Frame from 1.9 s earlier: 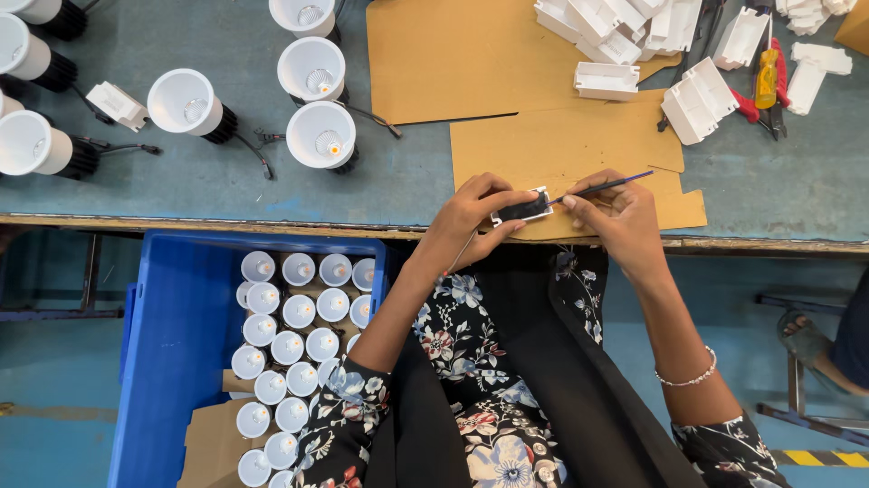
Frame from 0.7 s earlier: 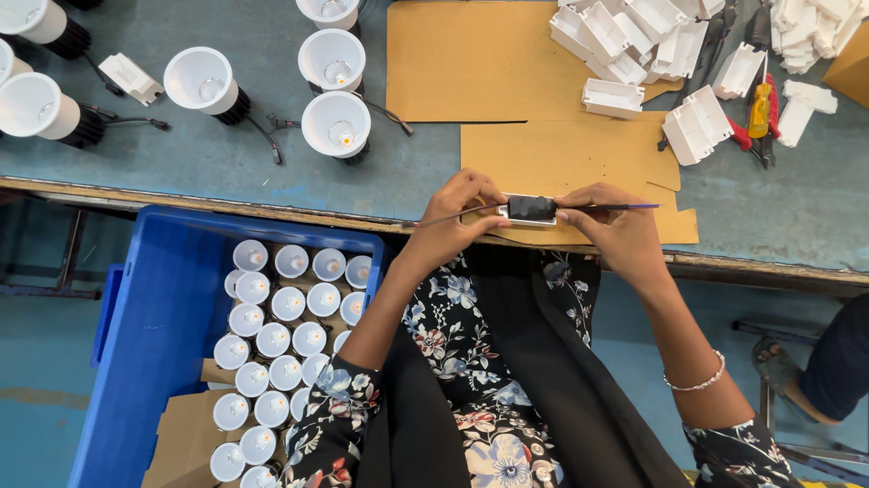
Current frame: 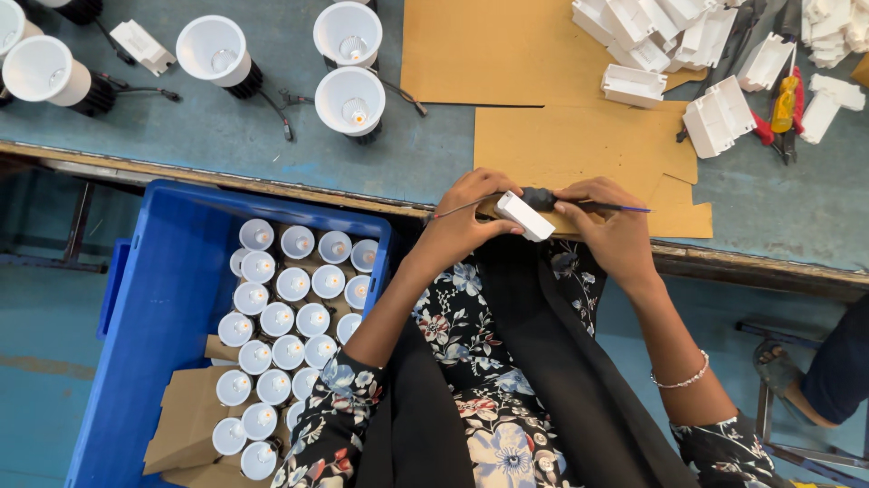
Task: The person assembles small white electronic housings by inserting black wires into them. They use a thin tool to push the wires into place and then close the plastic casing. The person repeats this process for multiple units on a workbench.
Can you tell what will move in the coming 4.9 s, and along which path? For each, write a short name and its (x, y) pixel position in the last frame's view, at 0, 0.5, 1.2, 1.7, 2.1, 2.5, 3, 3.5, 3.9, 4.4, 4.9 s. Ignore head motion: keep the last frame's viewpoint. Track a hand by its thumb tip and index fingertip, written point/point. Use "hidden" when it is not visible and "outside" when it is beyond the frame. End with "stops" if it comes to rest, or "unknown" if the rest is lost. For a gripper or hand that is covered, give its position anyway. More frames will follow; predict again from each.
white plastic housing: (525, 216) (529, 202) (530, 188) (527, 186) (525, 189) (526, 187) (533, 190) (541, 189) stops
black LED driver with wires: (536, 199) (527, 176) (547, 148) (531, 185) (529, 187) (530, 185) (535, 188) (544, 187) (544, 187) (551, 185) (540, 187)
left hand: (519, 232)/(516, 196) (515, 209)/(515, 188) (521, 207)/(500, 131) (520, 207)/(500, 129) (518, 209)/(500, 132) (517, 207)/(507, 136) (525, 210)/(513, 141) (532, 214)/(534, 175) (533, 212)/(534, 171) (535, 214)/(532, 164) (534, 211)/(526, 160)
right hand: (559, 208)/(561, 195) (539, 192)/(539, 159) (554, 159)/(559, 136) (536, 194)/(538, 172) (546, 201)/(540, 175) (548, 193)/(551, 173) (555, 194)/(555, 180) (589, 183)/(590, 181) (569, 192)/(578, 173) (577, 171)/(578, 164) (567, 190)/(569, 176)

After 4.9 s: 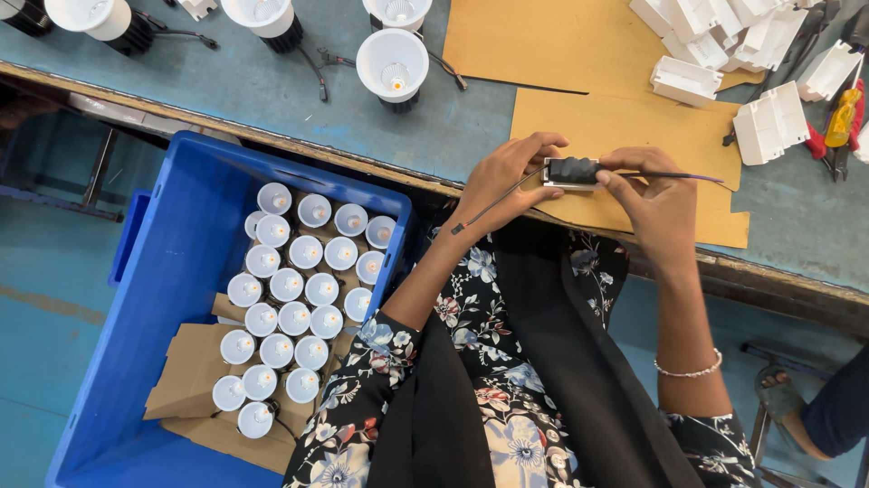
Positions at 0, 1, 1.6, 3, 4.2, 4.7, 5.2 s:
left hand: (563, 196)/(562, 142) (562, 197)/(563, 152) (566, 193)/(588, 161) (571, 201)/(571, 158) stops
right hand: (601, 176)/(605, 162) (596, 182)/(597, 162) (610, 178)/(614, 172) (586, 192)/(586, 171) (590, 200)/(596, 171) (593, 197)/(598, 169) (594, 194)/(595, 169)

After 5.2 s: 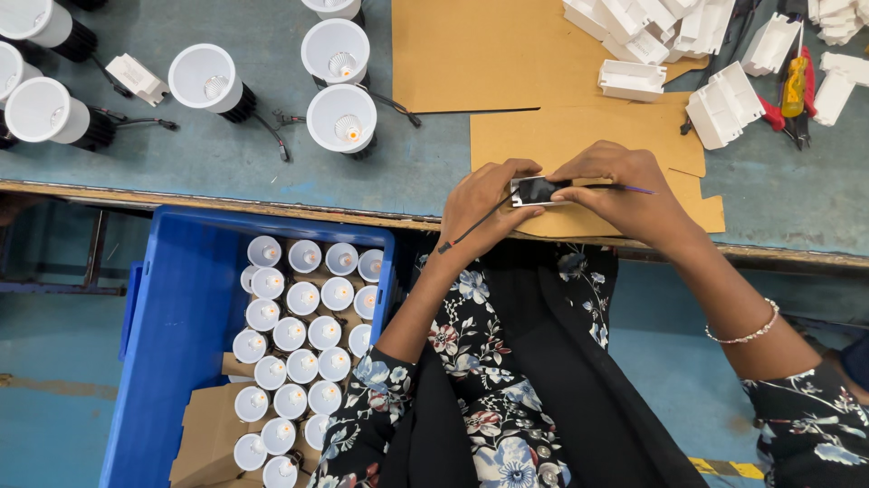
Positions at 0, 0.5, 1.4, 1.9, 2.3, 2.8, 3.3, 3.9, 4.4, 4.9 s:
black LED driver with wires: (542, 191) (540, 191) (543, 190) (543, 191) (544, 191) (546, 191) (560, 189) (541, 172) (538, 187) (539, 191)
left hand: (541, 212)/(530, 168) (538, 212)/(543, 178) (545, 211)/(538, 166) (548, 210)/(532, 160) (548, 210)/(531, 162) (552, 212)/(533, 163) (553, 214)/(536, 165) (493, 184)/(492, 176) (506, 193)/(503, 185) (510, 193)/(504, 187)
right hand: (558, 199)/(555, 175) (560, 197)/(560, 176) (565, 199)/(564, 177) (557, 206)/(558, 178) (555, 207)/(550, 175) (565, 187)/(560, 174) (597, 165)/(593, 163) (586, 169)/(581, 159) (575, 181)/(575, 179) (571, 189)/(576, 181)

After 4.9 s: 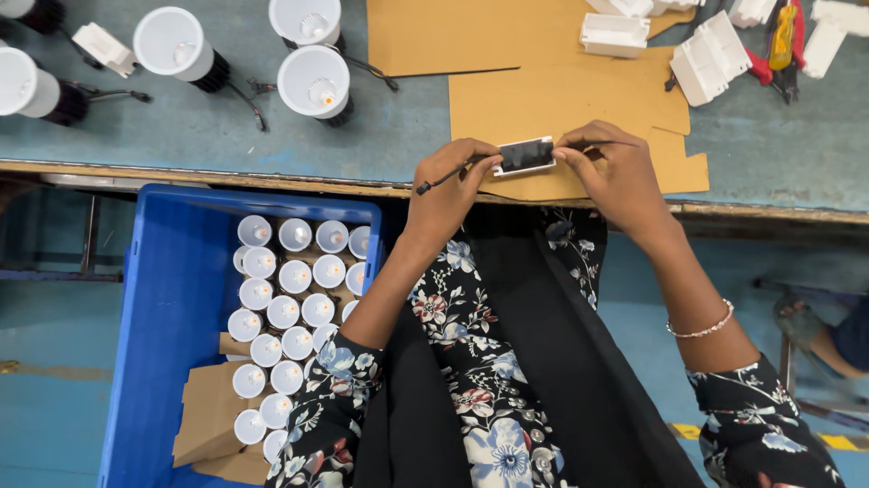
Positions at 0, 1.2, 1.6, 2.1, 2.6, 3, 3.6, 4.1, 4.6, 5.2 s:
left hand: (496, 158)/(490, 153) (493, 160)/(485, 157) (492, 156)/(485, 156) (502, 180)/(489, 124) (508, 175)/(497, 139) (509, 176)/(498, 140) (508, 177)/(500, 141) (511, 177)/(501, 141) (527, 179)/(526, 137) (528, 172)/(530, 139)
right hand: (559, 153)/(564, 145) (551, 170)/(552, 162) (536, 175)/(532, 145) (537, 167)/(536, 139) (536, 168)/(533, 142) (534, 168)/(533, 142) (537, 170)/(533, 144) (540, 161)/(546, 141) (552, 160)/(555, 146) (536, 178)/(545, 143)

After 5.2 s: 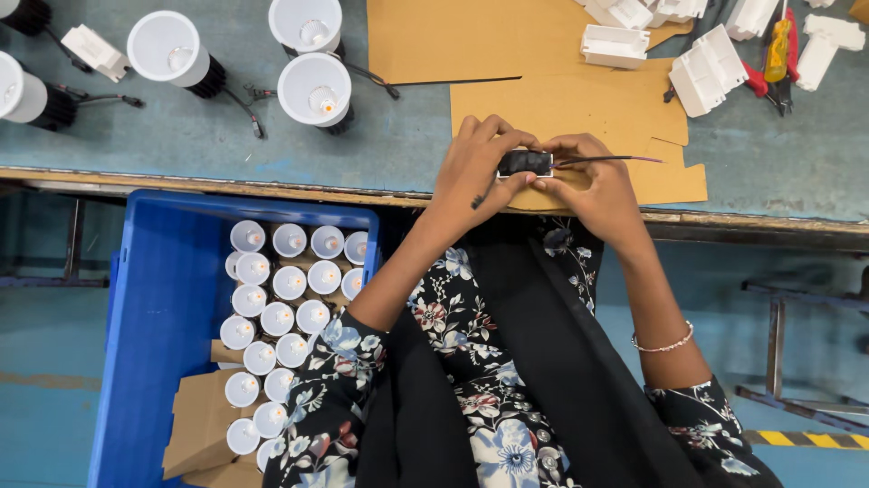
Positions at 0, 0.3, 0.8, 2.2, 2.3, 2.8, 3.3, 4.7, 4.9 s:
black LED driver with wires: (524, 163) (529, 162) (536, 161) (575, 188) (561, 184) (612, 84) hidden hidden hidden
left hand: (531, 178)/(534, 145) (535, 181)/(535, 147) (534, 178)/(537, 148) (570, 209)/(569, 182) (561, 196)/(560, 176) (516, 161)/(496, 124) (487, 173)/(467, 125) (510, 169)/(504, 139) (511, 168)/(501, 132)
right hand: (538, 183)/(547, 148) (538, 184)/(547, 148) (543, 182)/(548, 149) (577, 161)/(568, 155) (574, 157)/(574, 125) (617, 105)/(616, 76) (692, 82)/(697, 51) (545, 170)/(551, 146) (547, 169)/(552, 147)

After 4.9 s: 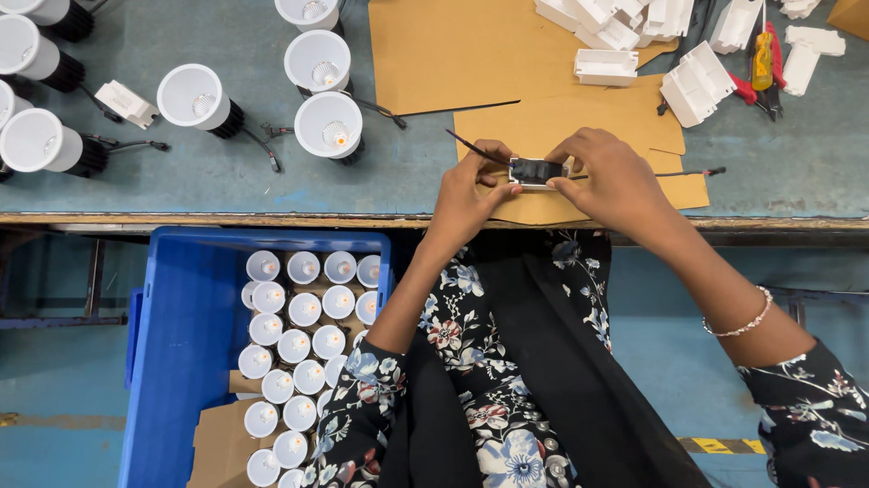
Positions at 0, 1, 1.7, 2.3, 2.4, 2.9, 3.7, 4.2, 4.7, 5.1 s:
left hand: (517, 186)/(507, 154) (517, 185)/(505, 145) (521, 188)/(507, 148) (508, 168)/(505, 161) (508, 168)/(504, 161) (518, 182)/(506, 147) (530, 199)/(516, 145) stops
right hand: (552, 186)/(556, 165) (535, 185)/(526, 162) (535, 172)/(529, 162) (558, 175)/(569, 159) (556, 178)/(570, 161) (550, 186)/(553, 165) (540, 197)/(542, 168) (540, 199)/(544, 174) (543, 195)/(538, 168) (541, 195)/(545, 167)

